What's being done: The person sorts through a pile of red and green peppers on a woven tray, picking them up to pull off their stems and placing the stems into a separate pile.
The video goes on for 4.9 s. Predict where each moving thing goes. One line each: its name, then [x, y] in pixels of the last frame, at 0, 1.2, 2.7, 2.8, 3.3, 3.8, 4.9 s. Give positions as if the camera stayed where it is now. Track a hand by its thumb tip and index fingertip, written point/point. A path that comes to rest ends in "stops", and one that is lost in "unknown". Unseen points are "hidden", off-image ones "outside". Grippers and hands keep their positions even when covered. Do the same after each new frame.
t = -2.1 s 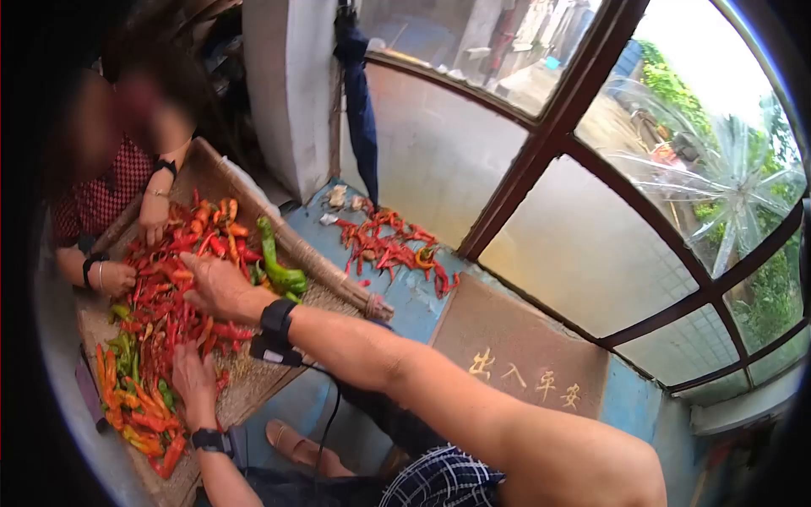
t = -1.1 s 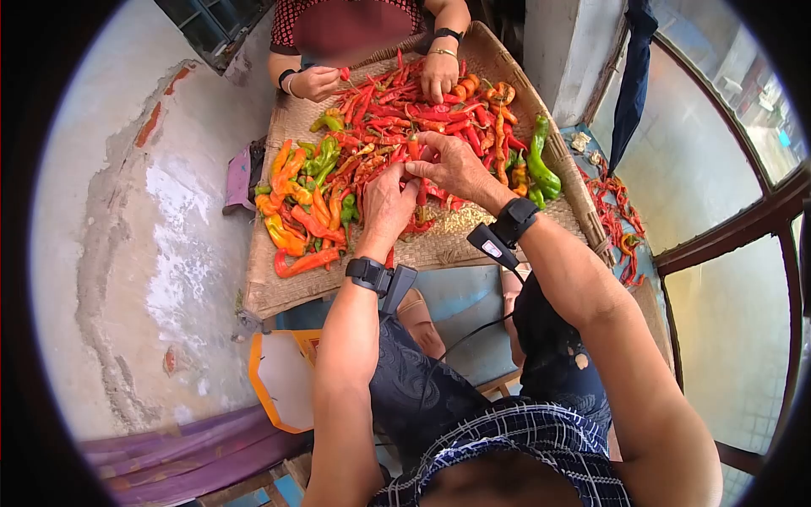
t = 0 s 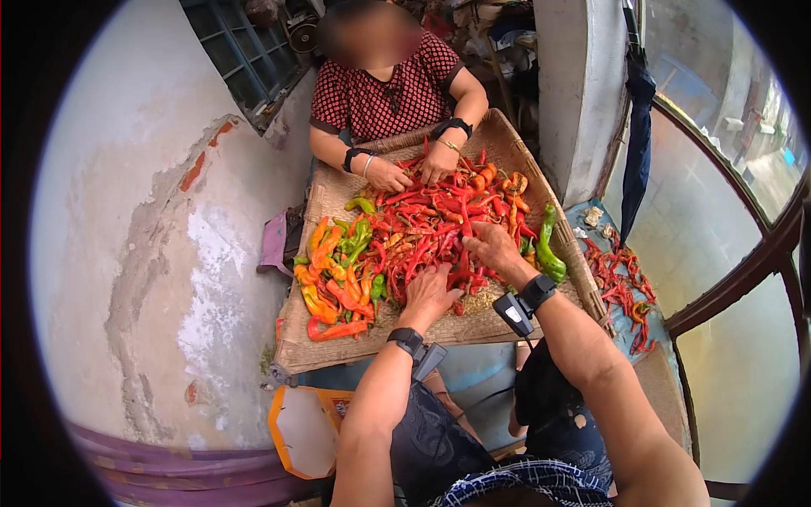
slender red chili pepper: hidden hidden [457, 264] [457, 220] [456, 222] hidden hidden
red chili pepper: hidden hidden hidden hidden [450, 261] [456, 227] hidden
left hand: [459, 288]/[446, 269] [435, 266]/[416, 256] [422, 264]/[416, 253] [428, 271]/[423, 260] [436, 272]/[435, 265] [423, 286]/[426, 276] [423, 261]/[424, 257]
right hand: [461, 243]/[463, 234] [468, 252]/[464, 234] [475, 280]/[471, 267] [467, 237]/[465, 223] [458, 272]/[452, 254] [464, 229]/[469, 213] [461, 273]/[466, 270]

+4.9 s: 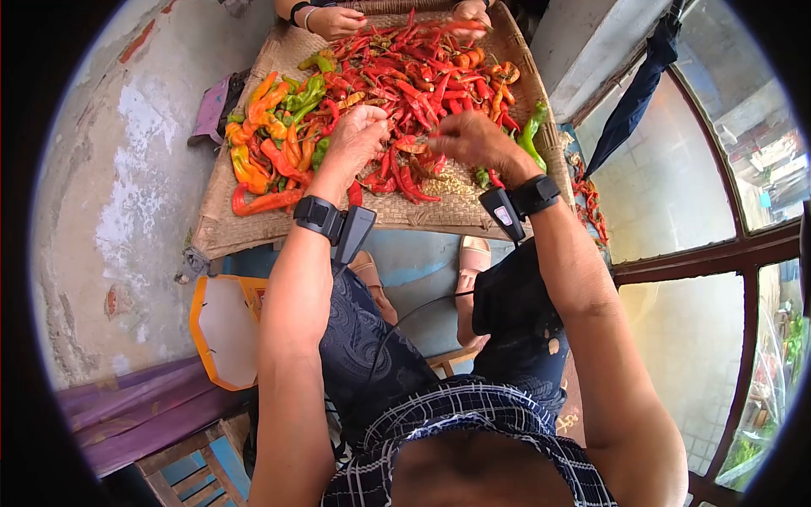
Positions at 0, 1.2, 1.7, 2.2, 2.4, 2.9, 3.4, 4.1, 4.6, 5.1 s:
left hand: [391, 123]/[392, 120] [385, 115]/[388, 113] [398, 110]/[403, 110] [389, 179]/[379, 174] [400, 154]/[391, 152] [399, 130]/[395, 112] [414, 182]/[426, 170] [415, 137]/[412, 138] [411, 152]/[419, 148] [360, 113]/[352, 105]
right hand: [434, 146]/[439, 144] [446, 154]/[452, 146] [412, 160]/[417, 161] [436, 143]/[436, 135] [421, 168]/[423, 162] [405, 162]/[410, 161] [463, 90]/[463, 85] [416, 151]/[417, 152] [424, 152]/[430, 154] [471, 80]/[472, 72]

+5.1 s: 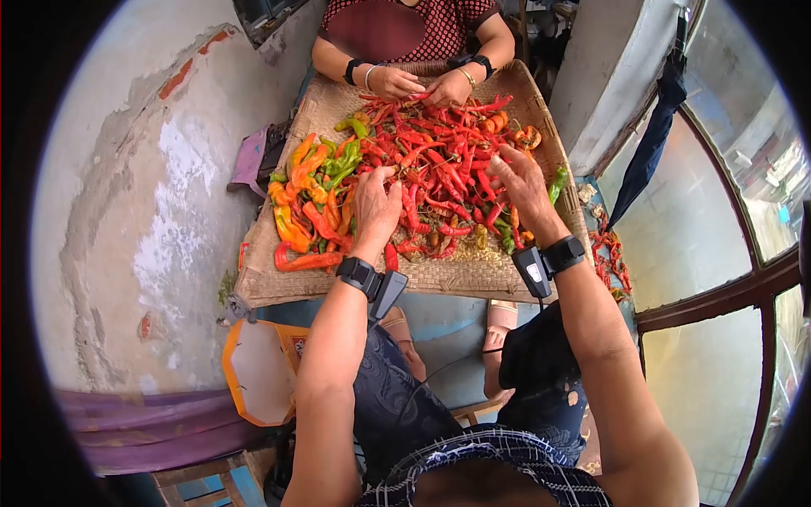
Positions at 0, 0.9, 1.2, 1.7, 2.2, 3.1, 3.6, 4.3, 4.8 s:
left hand: [396, 182]/[389, 173] [449, 191]/[437, 165] [450, 214]/[442, 189] [416, 271]/[404, 249] [406, 261]/[402, 249] [411, 257]/[404, 249] [427, 218]/[412, 229] [438, 247]/[444, 225] [421, 258]/[424, 240]
right hand: [496, 154]/[497, 143] [504, 180]/[506, 167] [485, 213]/[486, 204] [478, 242]/[474, 228] [479, 251]/[476, 238] [481, 256]/[474, 245] [485, 254]/[474, 240] [498, 206]/[499, 199] [420, 248]/[422, 239]

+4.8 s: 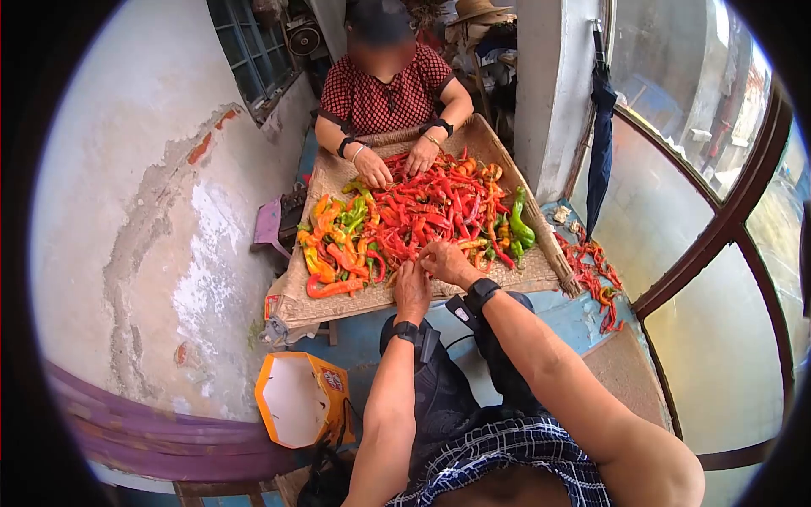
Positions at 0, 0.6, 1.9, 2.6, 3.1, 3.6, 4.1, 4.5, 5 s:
bright red chili pepper: hidden hidden [446, 205] [431, 225] hidden hidden hidden hidden hidden
left hand: [423, 274]/[423, 258] [423, 274]/[423, 254] [441, 214]/[438, 206] [411, 202]/[417, 202] [423, 207]/[424, 206] [420, 210]/[420, 210] [428, 214]/[426, 209] [441, 210]/[440, 199] [448, 233]/[450, 225]
right hand: [421, 263]/[422, 258] [439, 259]/[436, 253] [454, 198]/[446, 208] [439, 244]/[448, 245] [439, 201]/[446, 194] [457, 210]/[460, 207] [451, 226]/[452, 227] [466, 201]/[470, 192] [444, 212]/[449, 225]

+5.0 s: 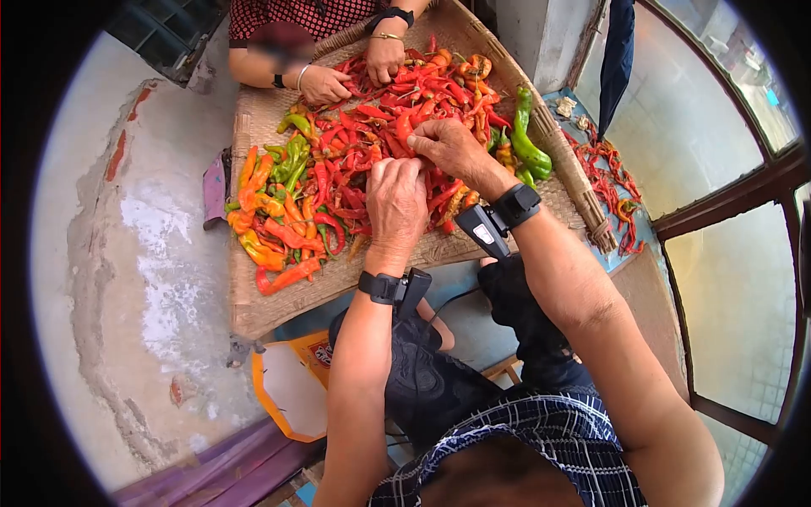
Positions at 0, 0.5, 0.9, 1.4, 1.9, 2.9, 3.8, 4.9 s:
plump red chili pepper: [404, 131] [364, 155] hidden hidden hidden hidden hidden hidden
left hand: [418, 175]/[420, 164] [371, 162]/[376, 160] [385, 190]/[382, 175] [383, 179]/[380, 173] [387, 181]/[388, 162] [376, 172]/[364, 167] [369, 169]/[361, 158] [377, 178]/[370, 172]
right hand: [409, 141]/[419, 158] [391, 187]/[389, 181] [436, 110]/[438, 120] [422, 187]/[421, 175] [430, 100]/[425, 103] [433, 103]/[448, 83] [449, 100]/[465, 73] [396, 167]/[394, 138]

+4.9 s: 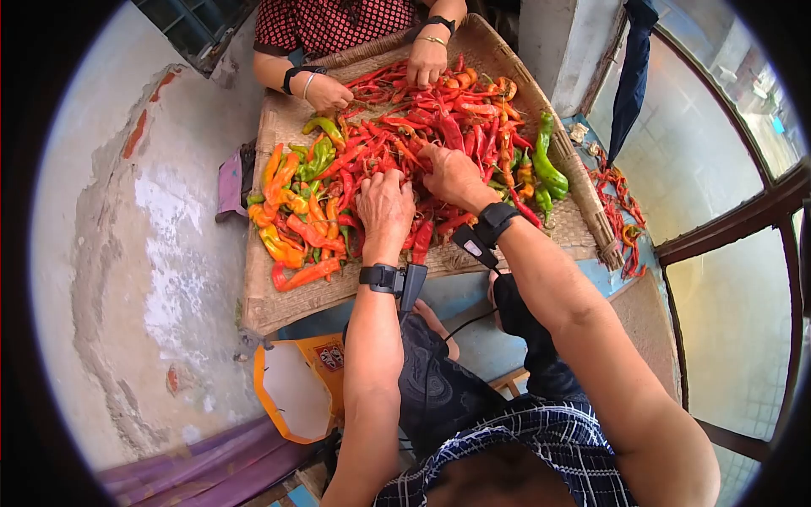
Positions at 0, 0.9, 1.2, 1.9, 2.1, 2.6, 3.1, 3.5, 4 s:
orange-red chili pepper: hidden [374, 163] [385, 167] [361, 172] [385, 170] [466, 99] [464, 118] stops
broad red chili pepper: hidden hidden hidden hidden hidden hidden [391, 169] [393, 131] hidden
left hand: [405, 186]/[398, 179] [387, 161]/[397, 159] [394, 162]/[403, 165] [359, 167]/[360, 163] [401, 169]/[400, 164] [348, 167]/[347, 163] [381, 166]/[377, 170] [340, 173]/[344, 171] [395, 192]/[393, 184]
right hand: [423, 176]/[423, 149] [422, 184]/[420, 168] [430, 194]/[433, 187] [452, 164]/[453, 154] [439, 150]/[448, 128] [474, 116]/[485, 97] [398, 175]/[399, 164] [402, 149]/[402, 146] [404, 193]/[407, 186]

